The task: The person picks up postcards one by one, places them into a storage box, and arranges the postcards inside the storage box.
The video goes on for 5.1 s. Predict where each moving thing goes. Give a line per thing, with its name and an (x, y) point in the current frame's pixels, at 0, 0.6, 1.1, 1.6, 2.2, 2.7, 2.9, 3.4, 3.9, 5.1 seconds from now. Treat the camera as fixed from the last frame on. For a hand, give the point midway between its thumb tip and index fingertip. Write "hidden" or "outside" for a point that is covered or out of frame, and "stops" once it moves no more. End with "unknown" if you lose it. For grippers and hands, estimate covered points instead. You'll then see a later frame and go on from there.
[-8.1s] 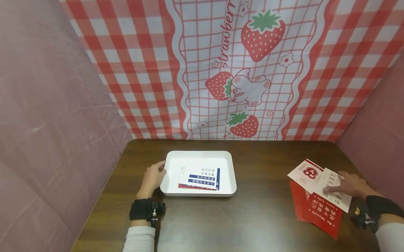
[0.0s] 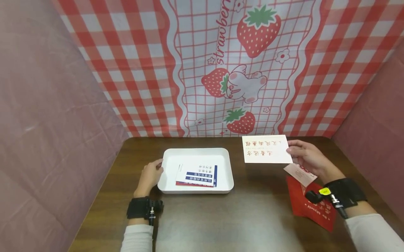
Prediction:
cream postcard with red calligraphy: (266, 149) (262, 145) (254, 145) (249, 143) (239, 145) (228, 150) (225, 151) (219, 156) (212, 161) (198, 173)
right hand: (289, 147) (284, 142) (277, 141) (272, 139) (261, 141) (250, 146) (247, 148) (241, 153) (233, 158) (220, 170)

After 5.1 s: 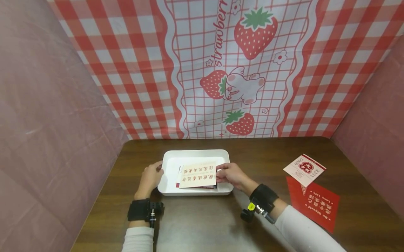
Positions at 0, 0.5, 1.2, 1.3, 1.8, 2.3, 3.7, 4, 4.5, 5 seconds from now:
right hand: (219, 171) (221, 171) (232, 159) (235, 155) (247, 150) (262, 149) (280, 148) (286, 150) (292, 154) (298, 156)

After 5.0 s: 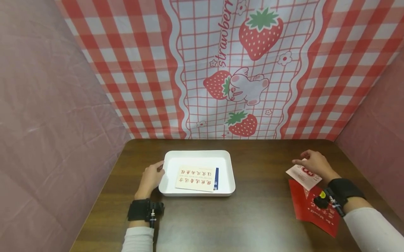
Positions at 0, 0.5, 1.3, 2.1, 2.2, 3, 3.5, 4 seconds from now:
right hand: (301, 159) (306, 161) (302, 166) (305, 169) (306, 169) (310, 171) stops

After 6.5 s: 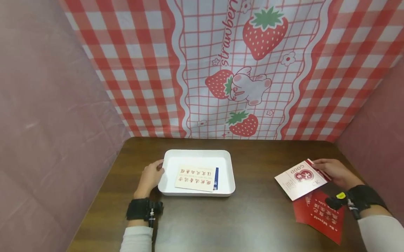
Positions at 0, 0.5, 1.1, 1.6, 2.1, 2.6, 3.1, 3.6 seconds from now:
white and red Good Luck postcard: (302, 179) (297, 175) (291, 172) (285, 170) (278, 165) (272, 163) (263, 160) (261, 157)
right hand: (316, 163) (309, 161) (304, 159) (300, 159) (294, 155) (288, 153) (280, 150) (278, 146)

